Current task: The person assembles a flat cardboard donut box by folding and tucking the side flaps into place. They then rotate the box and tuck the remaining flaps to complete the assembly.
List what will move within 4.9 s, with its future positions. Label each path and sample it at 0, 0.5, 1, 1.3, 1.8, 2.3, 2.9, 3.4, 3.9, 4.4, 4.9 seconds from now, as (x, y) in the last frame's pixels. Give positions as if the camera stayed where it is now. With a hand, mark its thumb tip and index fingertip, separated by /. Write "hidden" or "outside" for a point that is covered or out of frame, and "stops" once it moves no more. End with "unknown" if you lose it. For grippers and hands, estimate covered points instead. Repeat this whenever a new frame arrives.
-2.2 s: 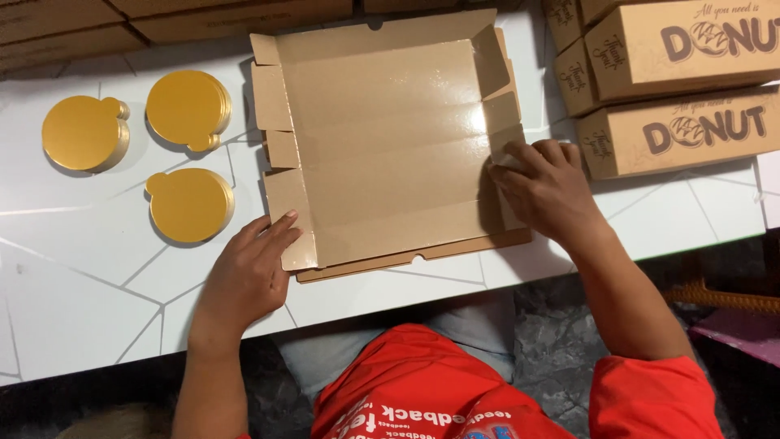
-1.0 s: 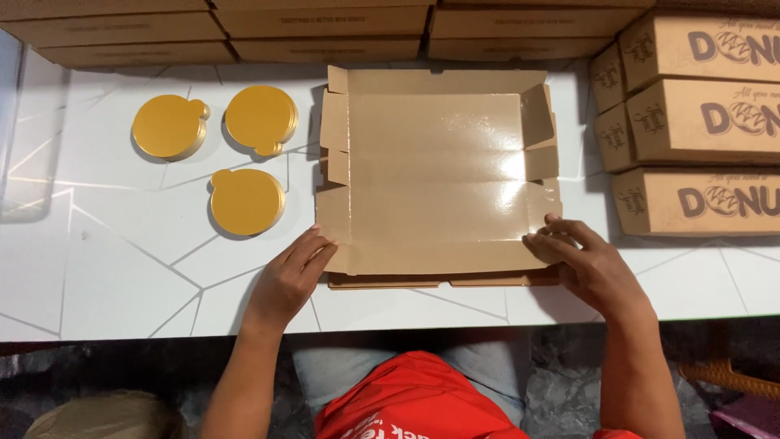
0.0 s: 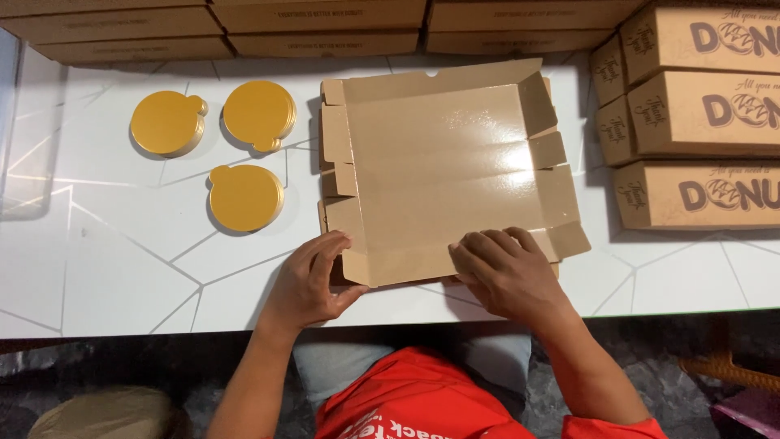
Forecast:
foldable cardboard donut box: (444, 174) (444, 168) (445, 162) (440, 159) (440, 152) (439, 147) stops
left hand: (365, 285)/(350, 243) (374, 273)/(341, 217) (371, 258)/(340, 208) (388, 259)/(353, 208) (382, 242)/(365, 222) (329, 236)/(326, 227) (341, 232)/(333, 210) (342, 226)/(332, 207) (347, 227)/(332, 214) stops
right hand: (458, 272)/(454, 248) (572, 239)/(557, 231) (549, 233)/(540, 230) (524, 230)/(517, 218) (506, 230)/(504, 218) (401, 244)/(395, 237) (394, 240)/(394, 242) (382, 241)/(368, 226) stops

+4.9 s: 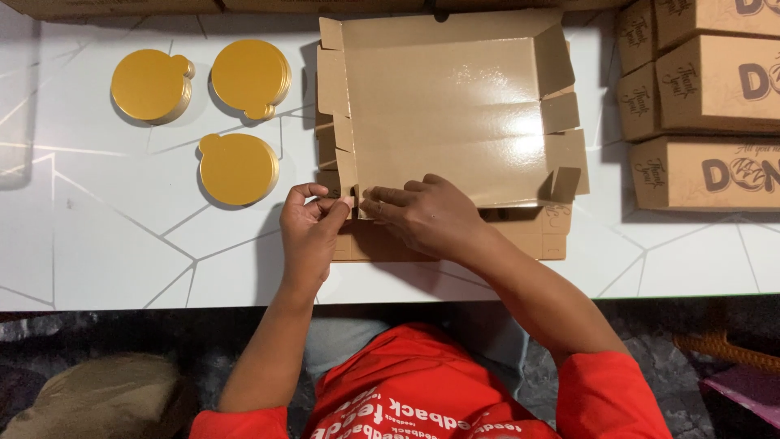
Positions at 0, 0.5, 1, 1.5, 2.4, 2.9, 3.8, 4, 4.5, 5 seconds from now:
foldable cardboard donut box: (445, 115) (445, 114) (445, 113) (445, 115) (445, 116) (446, 116) (442, 130) (447, 134) stops
left hand: (351, 200)/(327, 189) (354, 202)/(337, 196) (351, 204)/(345, 202) (349, 203)/(338, 195) (353, 199)/(346, 178) (356, 198)/(341, 172) (346, 203)/(337, 218) (352, 206)/(344, 222) (343, 197)/(340, 219) (351, 158)/(339, 145)
right hand: (384, 219)/(366, 206) (385, 214)/(368, 201) (390, 208)/(366, 187) (388, 196)/(364, 183) (374, 183)/(361, 189) (368, 184)/(364, 186) (455, 199)/(448, 174) (447, 208)/(440, 177) (449, 212)/(440, 179) (426, 202)/(412, 160)

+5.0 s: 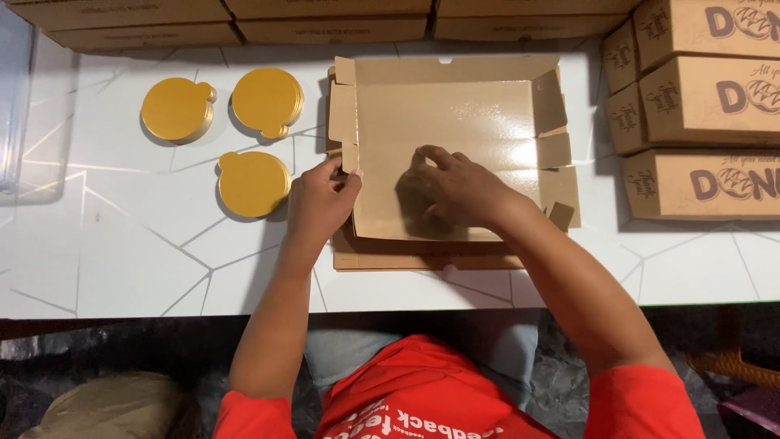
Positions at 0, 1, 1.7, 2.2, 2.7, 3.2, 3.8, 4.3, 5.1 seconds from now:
foldable cardboard donut box: (447, 150) (450, 148) (448, 151) (455, 173) stops
left hand: (357, 173)/(346, 162) (352, 175)/(366, 167) (351, 176)/(365, 177) (343, 200)/(343, 200) (345, 202)/(347, 214) (348, 196)/(349, 203) (358, 196)/(354, 200) (354, 194)/(353, 198) (355, 177)/(343, 198)
right hand: (428, 214)/(414, 175) (415, 219)/(400, 185) (359, 200)/(361, 191) (374, 213)/(372, 206) (376, 215)/(376, 208) (375, 217)/(377, 209) (368, 213)/(374, 211) (370, 210)/(386, 215) (388, 205)/(375, 193)

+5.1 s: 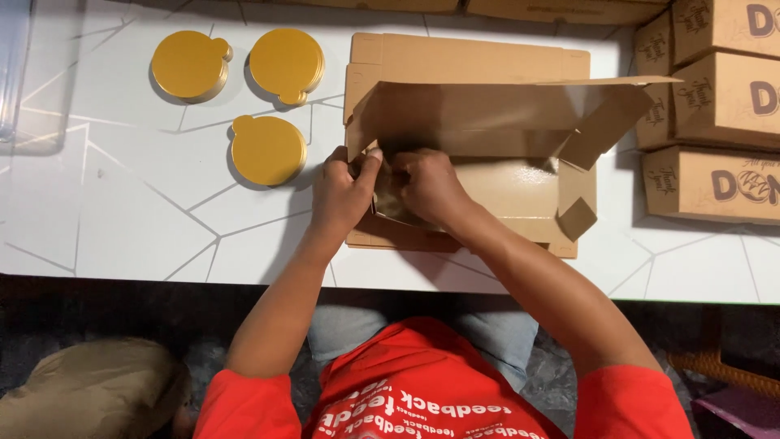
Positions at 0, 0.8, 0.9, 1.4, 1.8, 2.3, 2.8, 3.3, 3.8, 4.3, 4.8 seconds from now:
left hand: (379, 151)/(363, 172) (369, 158)/(370, 171) (372, 158)/(372, 169) (384, 157)/(387, 150) (378, 159)/(381, 150) (381, 161)/(379, 146) (379, 166)/(381, 156) (374, 171)/(376, 159) (383, 163)/(385, 153) (380, 171)/(383, 154) (385, 163)/(385, 147)
right hand: (405, 184)/(393, 170) (393, 170)/(401, 175) (393, 170)/(401, 175) (394, 179)/(393, 172) (390, 183)/(390, 174) (390, 158)/(380, 163) (384, 165)/(378, 164) (383, 175)/(380, 171) (386, 185)/(374, 169) (383, 187)/(379, 166) (383, 192)/(377, 166)

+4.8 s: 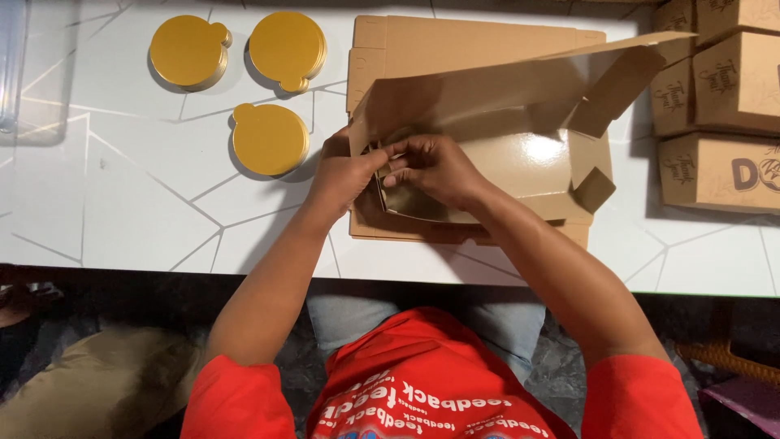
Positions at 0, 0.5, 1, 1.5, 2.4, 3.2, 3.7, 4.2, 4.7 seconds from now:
left hand: (388, 152)/(388, 135) (377, 160)/(381, 147) (376, 156)/(361, 146) (379, 158)/(360, 143) (388, 155)/(361, 147) (394, 172)/(364, 162) (386, 209)/(350, 202) (386, 207)/(353, 196) (401, 187)/(298, 132)
right hand: (386, 182)/(380, 155) (384, 178)/(384, 157) (391, 179)/(388, 161) (397, 182)/(391, 161) (400, 179)/(385, 156) (461, 213)/(463, 207) (535, 188)/(548, 186) (536, 200)/(559, 168) (545, 205)/(547, 179)

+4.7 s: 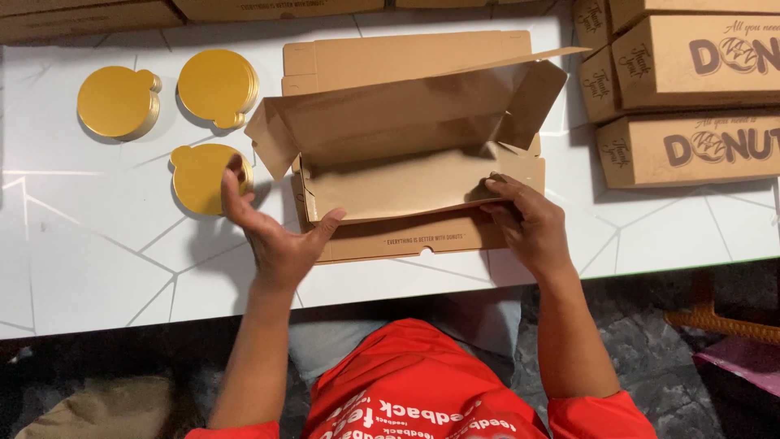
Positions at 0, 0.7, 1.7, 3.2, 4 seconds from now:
foldable cardboard donut box: (408, 149) (412, 158) (412, 150) (412, 154) (414, 170)
left hand: (343, 210)/(222, 174) (437, 231)/(422, 210) (460, 182)/(499, 131) (494, 172)/(510, 141) (513, 157)/(512, 141)
right hand: (492, 205)/(489, 181) (549, 152)/(567, 124) (538, 126)/(534, 130) (540, 125)/(537, 137) (534, 153)/(525, 160)

